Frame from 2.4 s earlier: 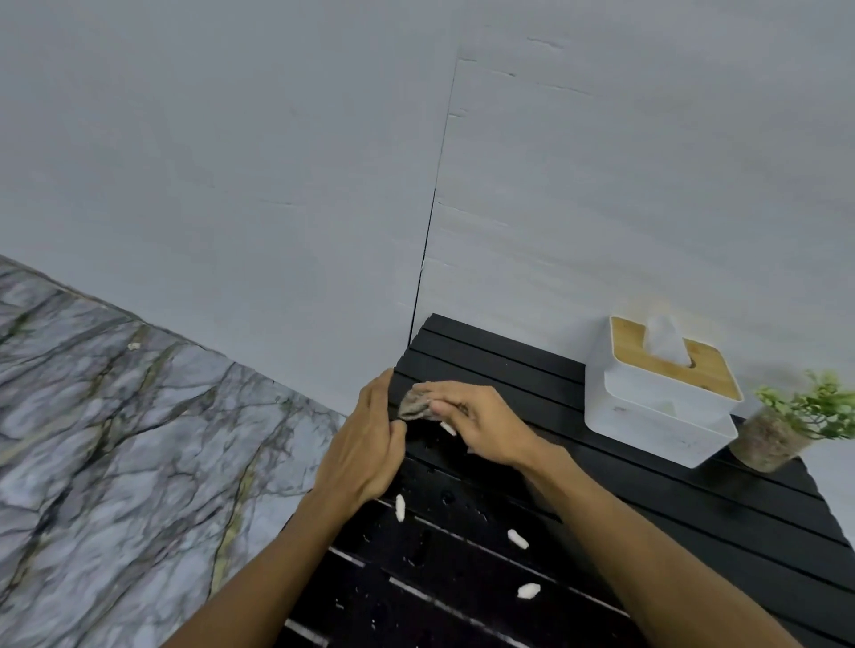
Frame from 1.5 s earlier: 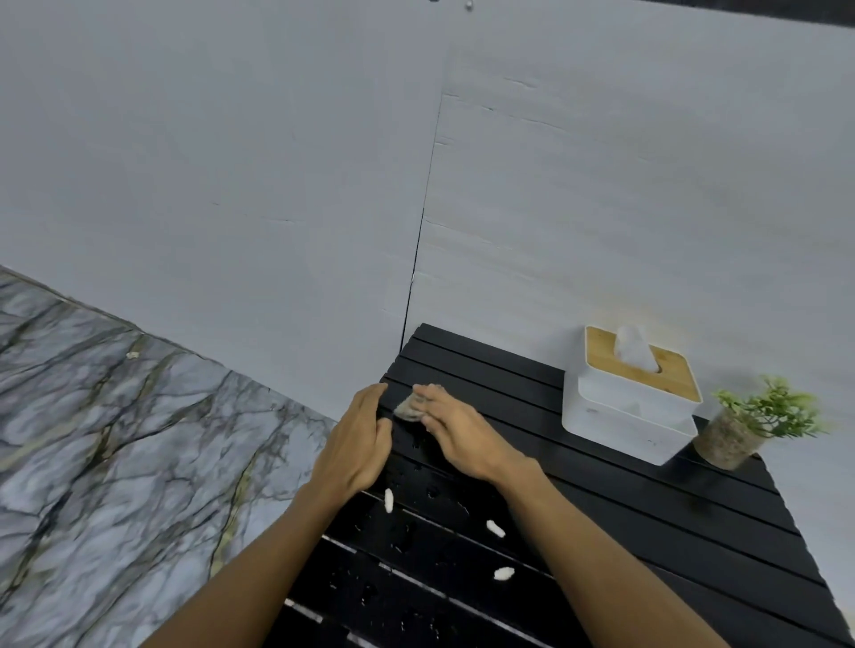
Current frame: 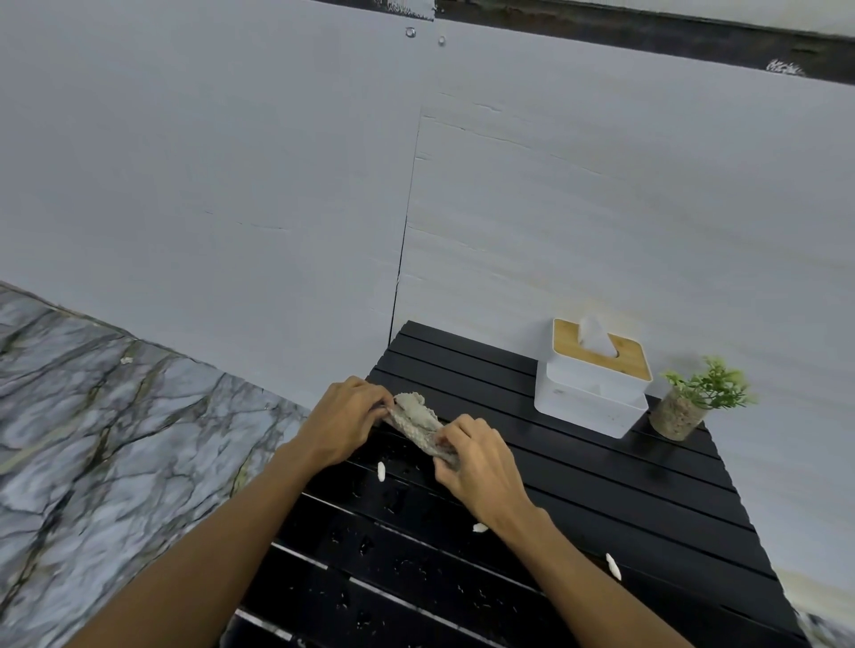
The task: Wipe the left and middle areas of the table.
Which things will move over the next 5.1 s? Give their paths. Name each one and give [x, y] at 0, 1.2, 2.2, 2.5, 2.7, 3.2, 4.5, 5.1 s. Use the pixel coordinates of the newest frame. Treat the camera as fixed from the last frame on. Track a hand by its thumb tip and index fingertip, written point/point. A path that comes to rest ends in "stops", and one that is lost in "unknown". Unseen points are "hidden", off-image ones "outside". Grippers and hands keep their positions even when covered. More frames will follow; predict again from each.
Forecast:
grey-beige wiping cloth: [419, 425] [439, 378] [416, 417] [402, 412] [379, 451] [497, 438] [446, 458] [449, 432]
left hand: [387, 411]/[392, 409] [369, 368]/[381, 355] [328, 453]/[347, 419] [333, 458]/[340, 424] [331, 458]/[339, 424] [333, 462]/[340, 426] [332, 476]/[340, 437] [316, 470]/[334, 434]
right hand: [437, 470]/[438, 449] [435, 392]/[434, 366] [424, 398]/[405, 415] [404, 430]/[411, 400] [388, 475]/[379, 439] [493, 425]/[482, 429] [441, 459]/[446, 435] [455, 413]/[446, 422]

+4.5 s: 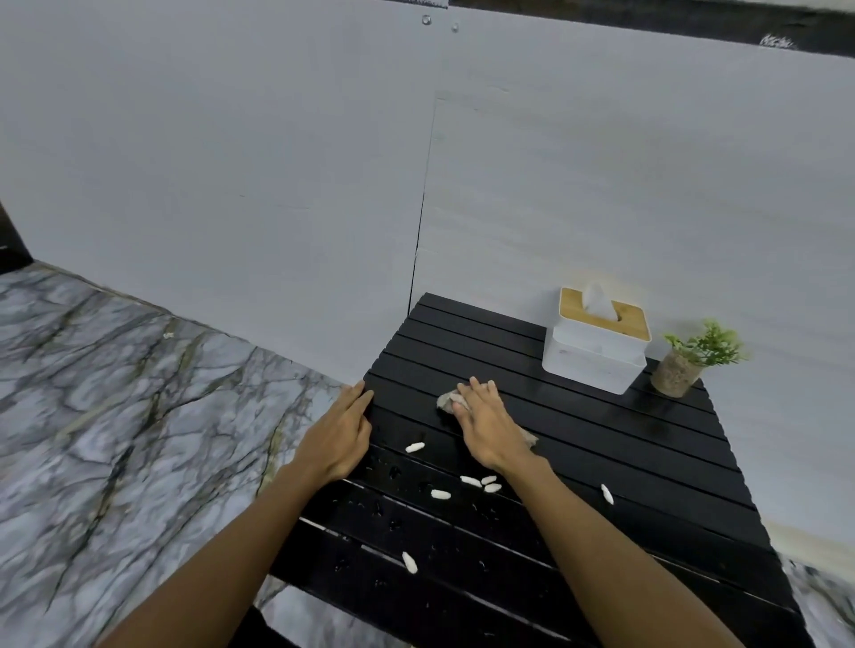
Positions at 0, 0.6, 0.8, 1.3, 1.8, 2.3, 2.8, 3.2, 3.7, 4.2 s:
grey-beige wiping cloth: [461, 408] [463, 383] [438, 384] [379, 427] [373, 424] [349, 437] [325, 494] [322, 511] [336, 555] [368, 585]
left hand: [363, 418]/[368, 388] [350, 413]/[363, 385] [351, 410]/[364, 381] [349, 391]/[367, 394] [338, 374]/[357, 382] [339, 379]/[363, 397] [350, 408]/[361, 408] [343, 428]/[351, 415] [344, 443]/[349, 415] [349, 456]/[355, 428]
right hand: [457, 407]/[461, 389] [468, 366]/[461, 375] [431, 380]/[438, 373] [346, 451]/[345, 410] [331, 461]/[354, 415] [327, 471]/[334, 435] [320, 541]/[302, 497] [313, 521]/[328, 489] [335, 577]/[330, 534] [377, 587]/[365, 556]

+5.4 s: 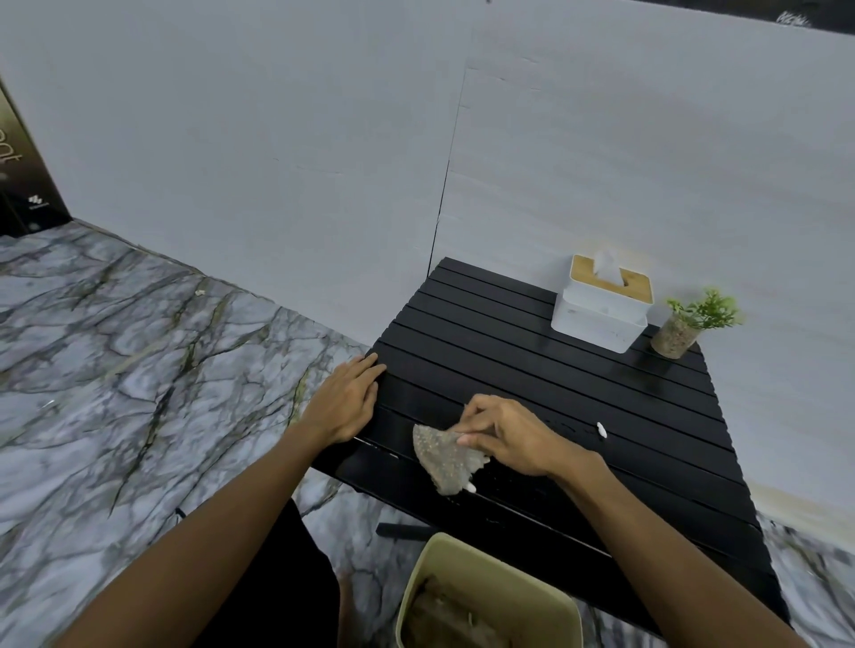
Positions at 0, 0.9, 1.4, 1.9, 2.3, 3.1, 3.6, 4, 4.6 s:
grey-beige wiping cloth: [448, 457] [492, 381] [494, 405] [636, 403] [594, 401] [650, 432] [546, 458] [613, 461] [574, 376]
left hand: [374, 385]/[382, 366] [403, 385]/[402, 368] [416, 387]/[416, 369] [421, 391]/[420, 371] [424, 391]/[422, 370] [429, 403]/[429, 382] stops
right hand: [456, 444]/[442, 435] [508, 373]/[506, 370] [507, 423]/[498, 410] [649, 393]/[645, 385] [599, 414]/[601, 393] [644, 444]/[660, 426] [565, 489]/[545, 451] [639, 489]/[622, 451] [565, 387]/[582, 373]

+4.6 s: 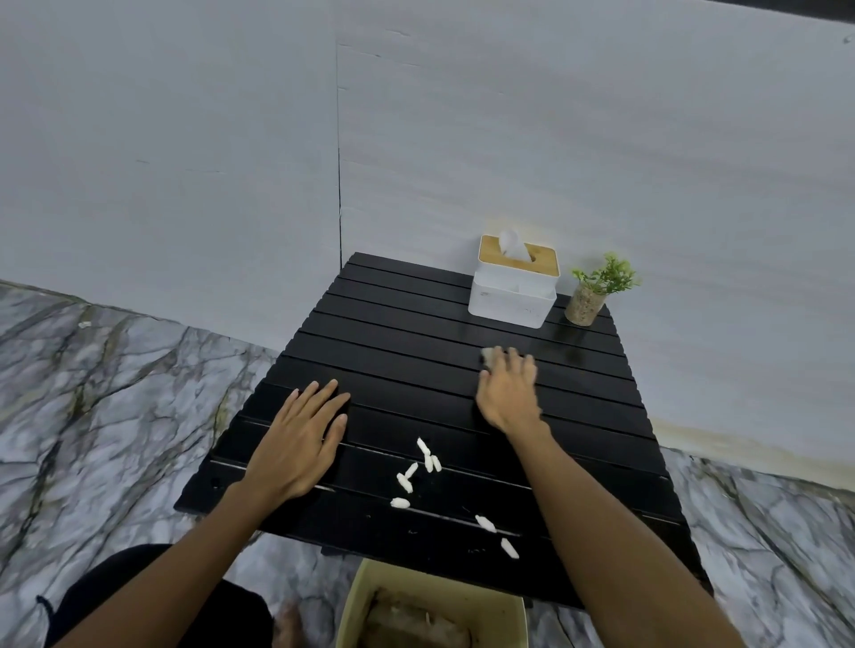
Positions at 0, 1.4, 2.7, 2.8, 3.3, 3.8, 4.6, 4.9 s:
grey-beige wiping cloth: [494, 359] [453, 478] [514, 456] [516, 465] [444, 522] [458, 444] [453, 515] [504, 467]
small white pellet: [422, 446] [422, 446] [422, 446] [422, 446] [412, 516] [416, 520] hidden hidden
left hand: [341, 421]/[345, 394] [344, 434]/[343, 406] [340, 455]/[341, 421] [340, 454]/[341, 422] [340, 455]/[341, 423] [338, 453]/[340, 423] [333, 452]/[341, 423] [305, 440]/[309, 412]
right hand: [486, 373]/[502, 355] [475, 503]/[451, 467] [538, 477]/[514, 442] [538, 494]/[519, 457] [469, 555]/[443, 510] [454, 464]/[457, 430] [485, 538]/[459, 491] [492, 481]/[512, 454]

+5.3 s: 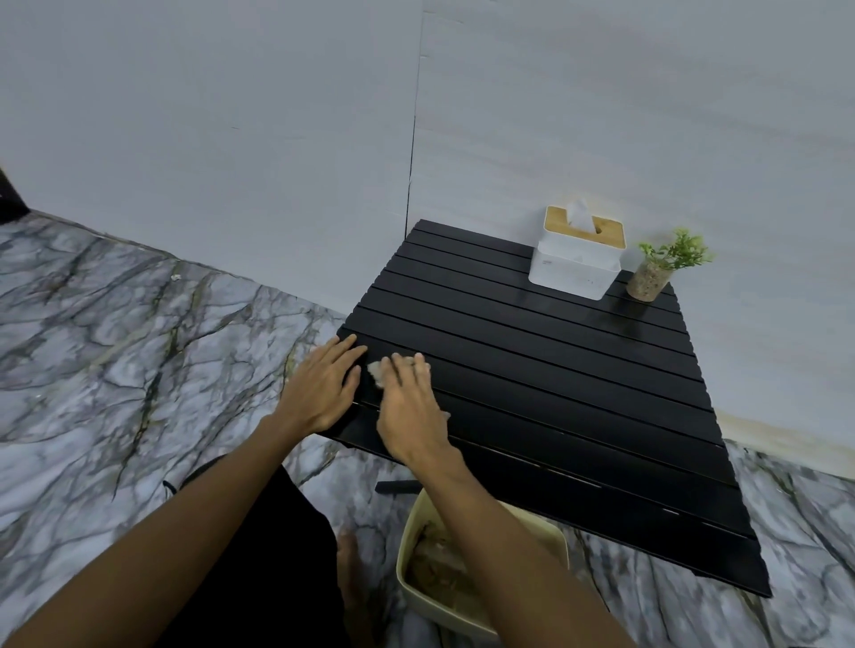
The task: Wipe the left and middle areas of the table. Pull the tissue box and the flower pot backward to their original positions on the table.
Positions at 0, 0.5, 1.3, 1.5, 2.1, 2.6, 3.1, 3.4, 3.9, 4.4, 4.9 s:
grey-beige wiping cloth: [385, 375] [515, 356] [343, 346] [339, 349] [328, 376] [317, 430] [486, 462] [604, 472] [671, 470] [674, 474] [721, 514]
left hand: [359, 370]/[360, 353] [359, 369]/[363, 347] [324, 334]/[336, 318] [317, 331]/[330, 317] [332, 332]/[348, 343] [336, 352]/[345, 343] [372, 371]/[373, 351] [422, 389]/[421, 363] [481, 420]/[478, 389] [491, 427]/[489, 392] [511, 396]/[510, 355]
right hand: [397, 402]/[395, 357] [502, 367]/[526, 353] [340, 362]/[347, 338] [330, 365]/[343, 337] [321, 396]/[318, 371] [344, 446]/[320, 422] [507, 489]/[491, 453] [621, 503]/[623, 471] [665, 476]/[698, 468] [669, 494]/[695, 471] [596, 418]/[634, 381]

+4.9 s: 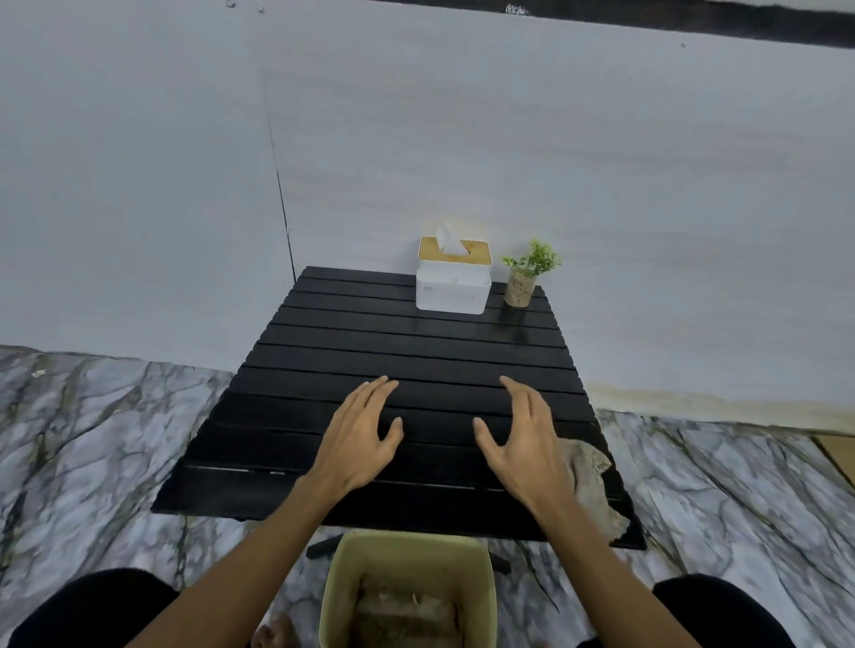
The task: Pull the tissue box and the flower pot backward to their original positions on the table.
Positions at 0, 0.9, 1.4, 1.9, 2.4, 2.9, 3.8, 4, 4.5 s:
white tissue box with wooden lid: [453, 274] [453, 270] [442, 260] [403, 236] [382, 260] stops
left hand: [400, 422]/[394, 383] [437, 299]/[428, 256] [428, 293]/[417, 254] [388, 275]/[373, 234] [368, 288]/[356, 254] [365, 290]/[358, 253] [379, 298]/[368, 274] [408, 313]/[402, 297] [435, 324]/[426, 310]
right hand: [479, 424]/[505, 382] [461, 306]/[485, 260] [451, 300]/[469, 258] [412, 287]/[430, 239] [390, 300]/[408, 260] [390, 298]/[407, 260] [400, 296]/[429, 262] [427, 302]/[451, 277] [495, 312]/[517, 305]

